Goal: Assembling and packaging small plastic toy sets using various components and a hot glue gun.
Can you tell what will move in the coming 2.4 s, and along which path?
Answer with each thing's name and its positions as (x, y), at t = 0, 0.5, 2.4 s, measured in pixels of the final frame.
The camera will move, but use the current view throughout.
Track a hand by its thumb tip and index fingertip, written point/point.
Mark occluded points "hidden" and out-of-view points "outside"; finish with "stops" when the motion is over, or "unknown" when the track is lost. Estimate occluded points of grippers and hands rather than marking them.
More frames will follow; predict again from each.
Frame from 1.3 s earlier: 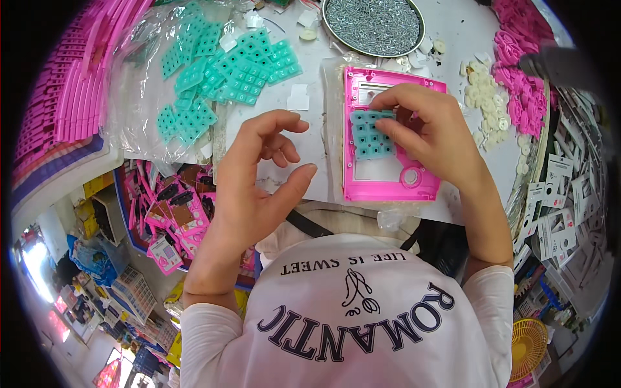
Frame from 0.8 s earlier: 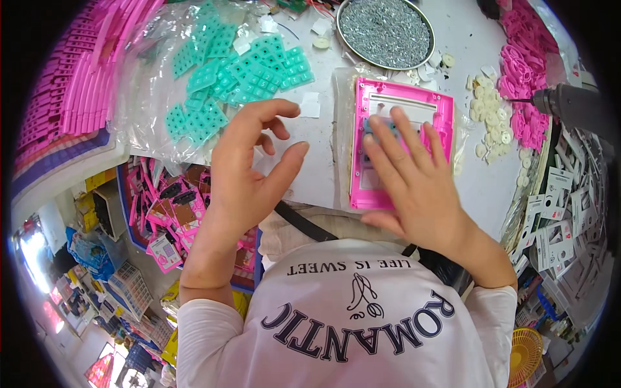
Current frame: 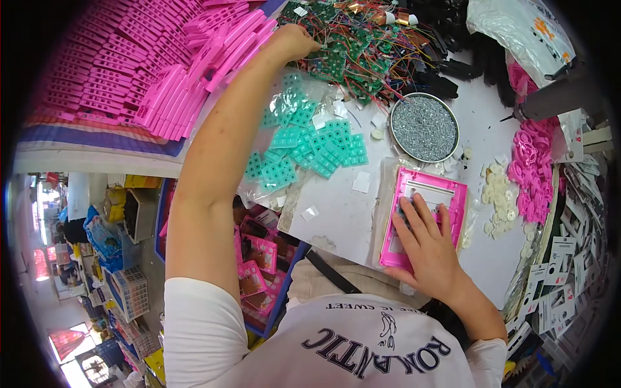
green and brown circuit board with wires: hidden (313, 27) (365, 188)
left hand: (318, 49)/(308, 46) (283, 12)/(276, 19) (371, 215)/(386, 189)
right hand: (390, 269)/(399, 217) (426, 236)/(428, 209) (436, 174)/(395, 176)

